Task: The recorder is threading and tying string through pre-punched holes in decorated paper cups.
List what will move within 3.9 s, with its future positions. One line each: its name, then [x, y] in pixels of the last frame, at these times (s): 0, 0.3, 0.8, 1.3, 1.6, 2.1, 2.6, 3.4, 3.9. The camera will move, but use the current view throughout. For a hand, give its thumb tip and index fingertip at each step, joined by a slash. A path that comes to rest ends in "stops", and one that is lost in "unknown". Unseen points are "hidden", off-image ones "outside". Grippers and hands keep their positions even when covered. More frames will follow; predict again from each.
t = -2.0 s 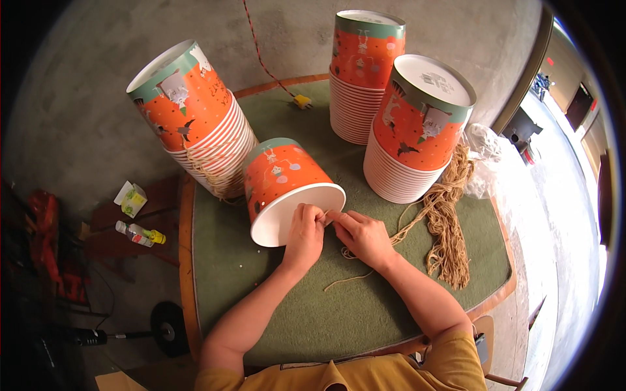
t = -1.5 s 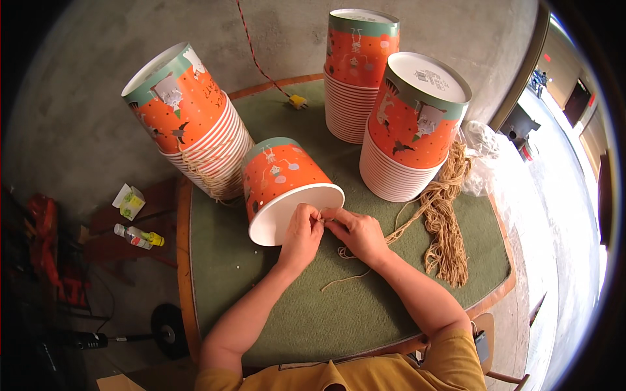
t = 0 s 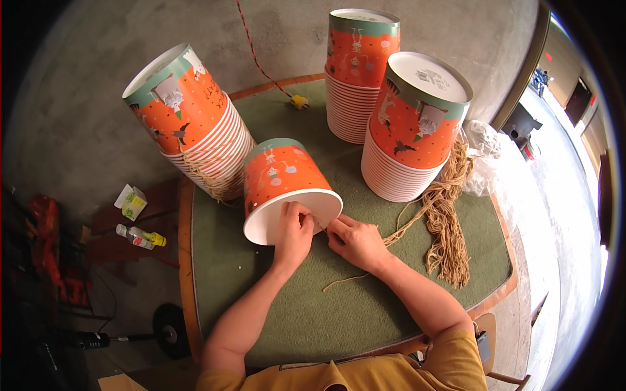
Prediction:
piece of tan twine: [320, 226] [321, 222] [326, 229] [329, 221] [328, 224] [326, 235] [332, 230] stops
left hand: [309, 215]/[305, 213] [311, 215]/[310, 215] [319, 219]/[314, 217] [323, 232]/[321, 225] [321, 229]/[316, 225] [321, 225]/[317, 224] [330, 227]/[326, 229] stops

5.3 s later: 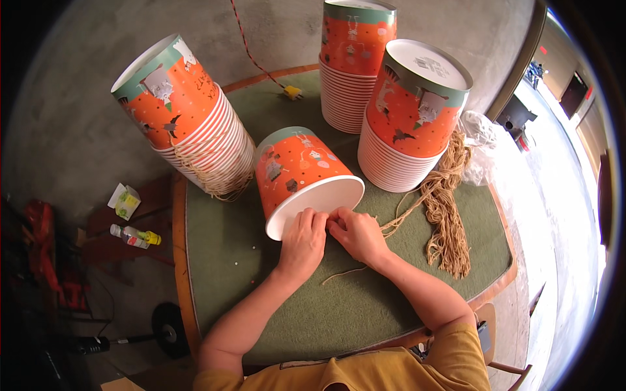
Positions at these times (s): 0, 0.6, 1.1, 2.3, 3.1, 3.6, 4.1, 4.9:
orange and green paper cup: [305, 181] [294, 184] [298, 181] [296, 181] [295, 182] [290, 183] stops
left hand: [322, 226]/[324, 218] [317, 223]/[312, 220] [314, 222]/[312, 216] [316, 230]/[312, 226] [314, 230]/[311, 223] [311, 231]/[309, 224] [310, 227]/[308, 221] [312, 219]/[310, 216]
right hand: [331, 224]/[335, 222] [328, 226]/[330, 219] [327, 227]/[329, 223] [327, 226]/[328, 223] [325, 226]/[327, 224] [331, 238]/[339, 230] [330, 240]/[340, 240] [327, 248]/[335, 246]

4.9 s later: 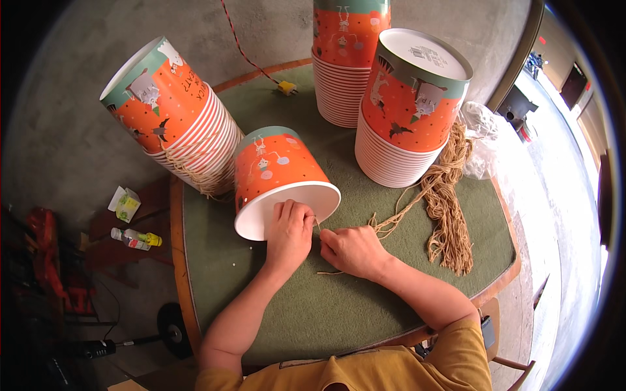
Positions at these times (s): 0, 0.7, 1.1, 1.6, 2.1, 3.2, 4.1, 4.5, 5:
orange and green paper cup: [283, 182] [286, 180] [285, 178] [281, 176] [284, 174] [287, 177] [302, 170] [298, 167] [292, 168]
left hand: [310, 217]/[307, 214] [310, 214]/[306, 212] [309, 213]/[306, 210] [302, 213]/[303, 207] [307, 218]/[305, 214] outside [303, 232]/[296, 214] [310, 227]/[307, 209] [311, 225]/[305, 205]
right hand: [326, 246]/[334, 244] [323, 252]/[328, 246] [320, 249]/[326, 244] [315, 245]/[327, 242] [316, 244]/[326, 239] [317, 246]/[328, 242] [324, 218]/[328, 214] stops

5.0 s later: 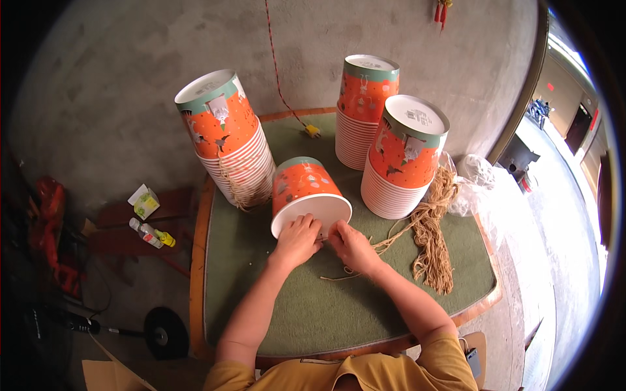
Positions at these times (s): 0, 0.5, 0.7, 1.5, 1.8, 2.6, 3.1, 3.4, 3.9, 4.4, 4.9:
orange and green paper cup: [308, 196] [306, 198] [294, 189] [326, 196] [325, 196] [318, 188] [318, 188] [315, 187] [322, 201] [288, 200] [298, 200]
piece of tan twine: [325, 238] [325, 234] [327, 221] [340, 216] [333, 222] [330, 219] [327, 219] [329, 219] [320, 211] [259, 210] [305, 195]
left hand: [318, 244]/[316, 227] [319, 244]/[318, 225] [313, 235]/[313, 221] [309, 225]/[314, 219] [310, 227]/[316, 222] [325, 225]/[326, 215] [312, 219]/[319, 210] [308, 220]/[321, 207] [275, 202]/[284, 201] [242, 193]/[250, 195] [260, 188]/[261, 179]
right hand: [332, 238]/[333, 234] [335, 236]/[333, 233] [334, 220]/[329, 221] [344, 217]/[346, 204] [343, 225]/[343, 217] [335, 225]/[339, 219] [342, 230]/[335, 219] [345, 229]/[344, 224] [359, 211]/[356, 217] [333, 251]/[331, 249] [358, 193]/[351, 205]

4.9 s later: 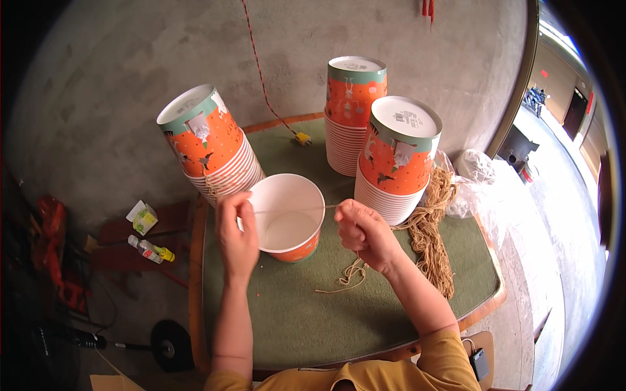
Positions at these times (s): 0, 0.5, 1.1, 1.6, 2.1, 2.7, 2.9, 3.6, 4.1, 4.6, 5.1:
piece of tan twine: [291, 210] [298, 212] [324, 231] [315, 219] [312, 231] [319, 219] [313, 224] [313, 232] stops
left hand: [246, 205]/[246, 196] [355, 262]/[338, 247] [309, 245]/[307, 240] [309, 240]/[303, 234] [300, 228]/[295, 224] [305, 245]/[302, 231] [295, 245]/[297, 225] [300, 245]/[301, 221] [302, 245]/[303, 221] [303, 245]/[302, 223] [299, 238]/[305, 217]
right hand: [346, 205]/[339, 218] [345, 207]/[336, 220] [346, 201]/[341, 210] [317, 245]/[311, 233] [325, 235]/[326, 231] [330, 223]/[332, 222] [323, 232]/[325, 228] [316, 238]/[321, 232] [315, 239]/[320, 232] [314, 241]/[319, 234] [318, 235]/[320, 232]

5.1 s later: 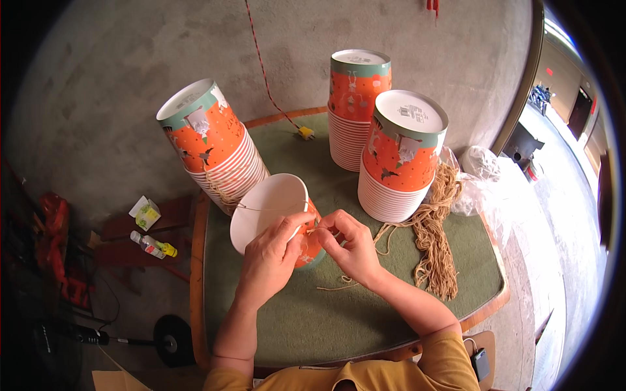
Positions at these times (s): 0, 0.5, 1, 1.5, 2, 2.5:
left hand: [301, 235]/[306, 214] [312, 241]/[308, 226] [307, 232]/[300, 230] [305, 237]/[300, 233] [307, 239]/[299, 225] [308, 240]/[301, 224]

